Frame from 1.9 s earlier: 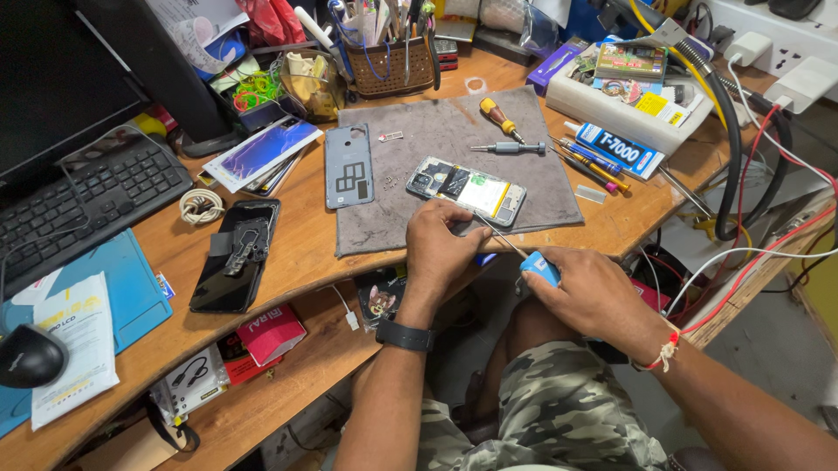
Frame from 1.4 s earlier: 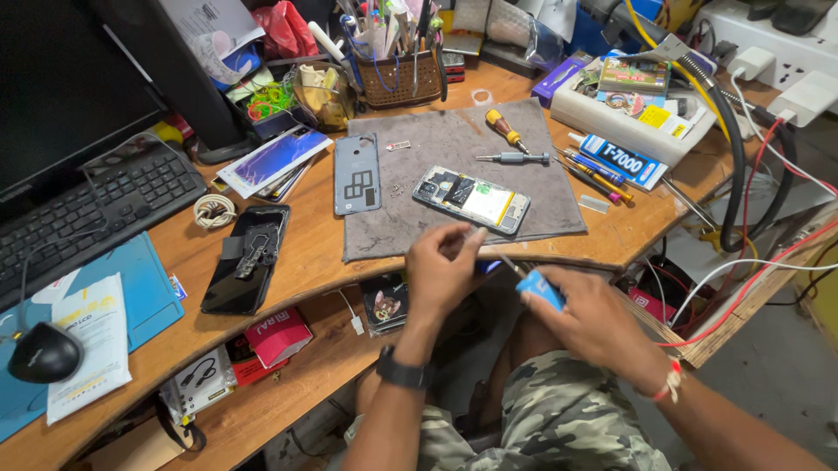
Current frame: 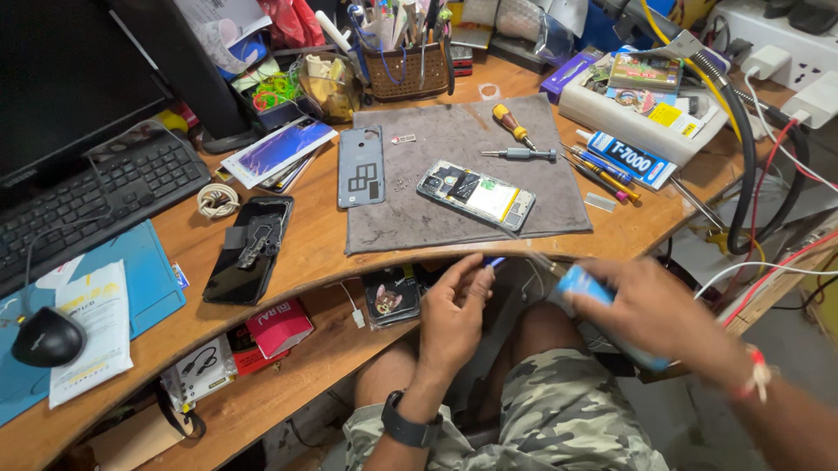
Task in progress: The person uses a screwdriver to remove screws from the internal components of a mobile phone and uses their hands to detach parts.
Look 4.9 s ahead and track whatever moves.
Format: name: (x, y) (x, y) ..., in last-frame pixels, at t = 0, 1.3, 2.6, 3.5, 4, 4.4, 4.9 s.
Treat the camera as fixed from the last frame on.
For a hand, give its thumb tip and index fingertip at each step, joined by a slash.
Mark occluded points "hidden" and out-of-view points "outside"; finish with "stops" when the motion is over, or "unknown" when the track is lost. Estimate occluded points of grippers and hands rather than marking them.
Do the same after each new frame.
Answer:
blue electric rotary tool with thin metal shaft: (600, 306) (559, 389) (541, 281) (532, 278) (528, 277) (523, 273) (516, 272)
left hand: (488, 274)/(483, 260) (481, 301)/(494, 296) (469, 219)/(413, 184) (469, 218)/(413, 185) (467, 218)/(414, 186) stops
right hand: (563, 299)/(574, 280) (549, 369)/(519, 358) (521, 272)/(529, 267) (511, 269)/(522, 265) (506, 269)/(518, 266) (501, 266)/(513, 261) (494, 265)/(510, 263)

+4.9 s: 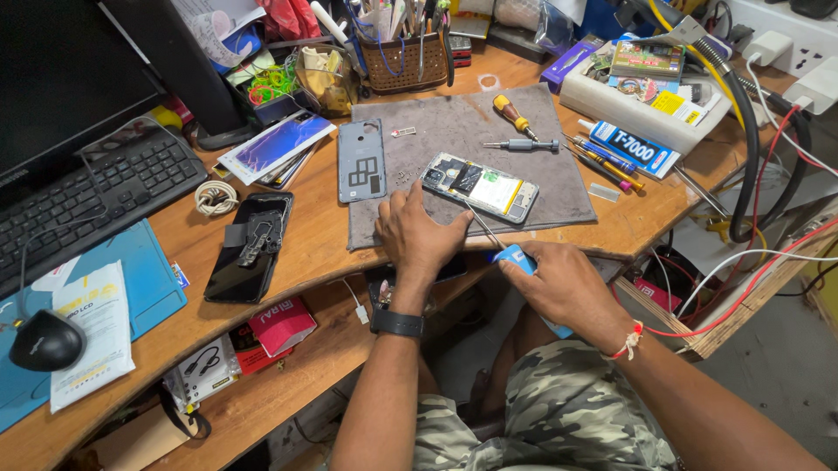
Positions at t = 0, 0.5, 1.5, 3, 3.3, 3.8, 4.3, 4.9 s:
blue electric rotary tool with thin metal shaft: (526, 272) (523, 271) (521, 268) (523, 283) (518, 281) (514, 281) stops
left hand: (469, 218)/(418, 183) (469, 217)/(418, 183) (463, 215)/(415, 183) (449, 202)/(430, 180) stops

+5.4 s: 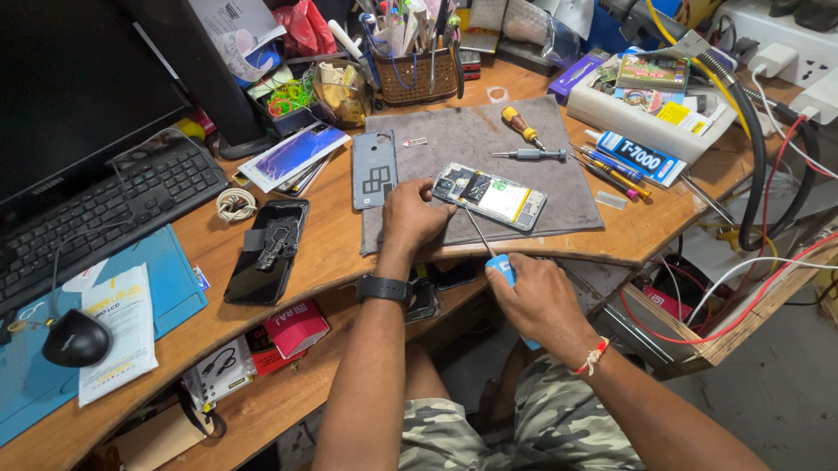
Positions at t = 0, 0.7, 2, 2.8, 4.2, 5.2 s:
blue electric rotary tool with thin metal shaft: (508, 284) (510, 282) (520, 343) (505, 283) (498, 280) (567, 257)
left hand: (454, 209)/(433, 184) (454, 209)/(432, 184) (436, 259)/(441, 267) (434, 215)/(424, 190) (434, 220)/(422, 195) (474, 172)/(454, 186)
right hand: (490, 268)/(506, 274) (490, 267)/(507, 273) (499, 342)/(501, 322) (483, 259)/(506, 270) (473, 256)/(501, 271) (570, 218)/(551, 231)

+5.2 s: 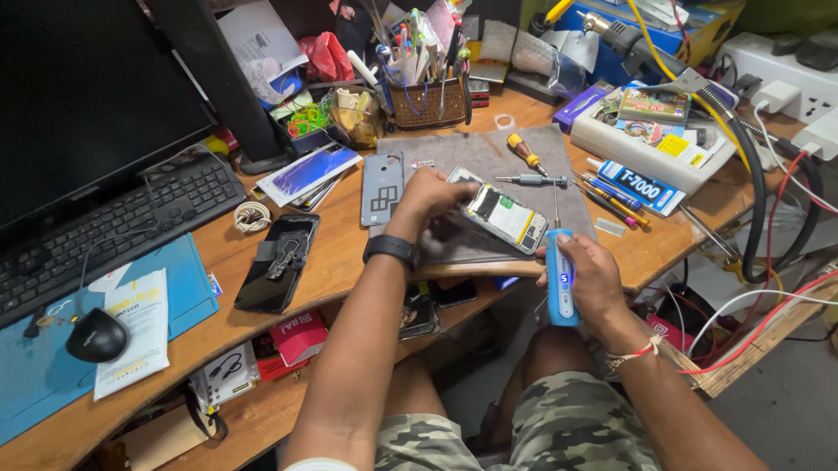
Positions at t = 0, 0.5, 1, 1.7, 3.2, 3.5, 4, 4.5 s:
opened smartphone with exposed battery: (498, 215) (485, 219) (493, 215) (488, 212) (436, 207) (441, 203) stops
blue electric rotary tool with thin metal shaft: (562, 273) (584, 283) (599, 299) (555, 287) (542, 326) (539, 324) (536, 319) (533, 317)
left hand: (475, 189)/(456, 202) (450, 212)/(438, 197) (450, 196)/(443, 184) (464, 185)/(449, 178) (460, 207)/(450, 199) (460, 207)/(455, 197) stops
right hand: (565, 236)/(547, 248) (595, 245)/(561, 253) (611, 260)/(578, 266) (564, 251)/(538, 245) (540, 283)/(512, 295) (534, 282)/(509, 294) (530, 278)/(509, 290) (528, 276)/(505, 288)

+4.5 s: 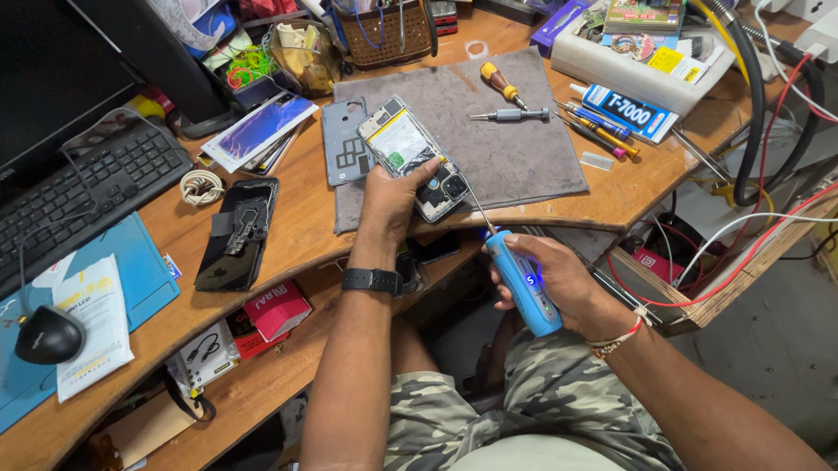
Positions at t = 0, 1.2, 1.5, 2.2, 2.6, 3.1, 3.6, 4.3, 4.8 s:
opened smartphone with exposed battery: (414, 158) (414, 159) (414, 158) (414, 160) (415, 161) (416, 160) (418, 162) (426, 178) (426, 180)
blue electric rotary tool with thin metal shaft: (521, 280) (515, 276) (515, 276) (513, 274) (514, 275) (514, 275) (540, 266) (558, 280) (558, 282)
left hand: (436, 162)/(427, 148) (433, 162)/(428, 151) (432, 161)/(428, 150) (433, 163)/(430, 152) (433, 163)/(430, 152) (433, 163)/(429, 151) (434, 168)/(432, 153) (440, 186)/(440, 165) (442, 192)/(441, 170)
right hand: (514, 237)/(490, 250) (506, 232)/(485, 247) (505, 232)/(485, 247) (504, 231)/(483, 246) (504, 231)/(483, 246) (504, 231)/(483, 247) (534, 222)/(510, 235) (529, 255)/(519, 258) (527, 263)/(520, 259)

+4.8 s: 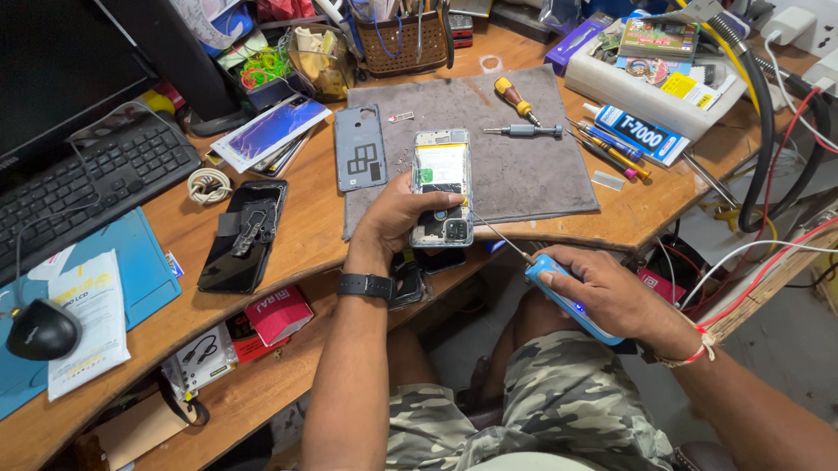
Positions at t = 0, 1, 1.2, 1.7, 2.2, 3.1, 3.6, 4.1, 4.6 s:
blue electric rotary tool with thin metal shaft: (571, 296) (584, 308) (586, 310) (588, 319) (588, 318) (571, 315) (573, 315) stops
right hand: (541, 275)/(532, 271) (551, 288)/(544, 282) (550, 290)/(544, 285) (548, 297)/(543, 287) (547, 298)/(544, 289) (526, 302)/(527, 285) stops

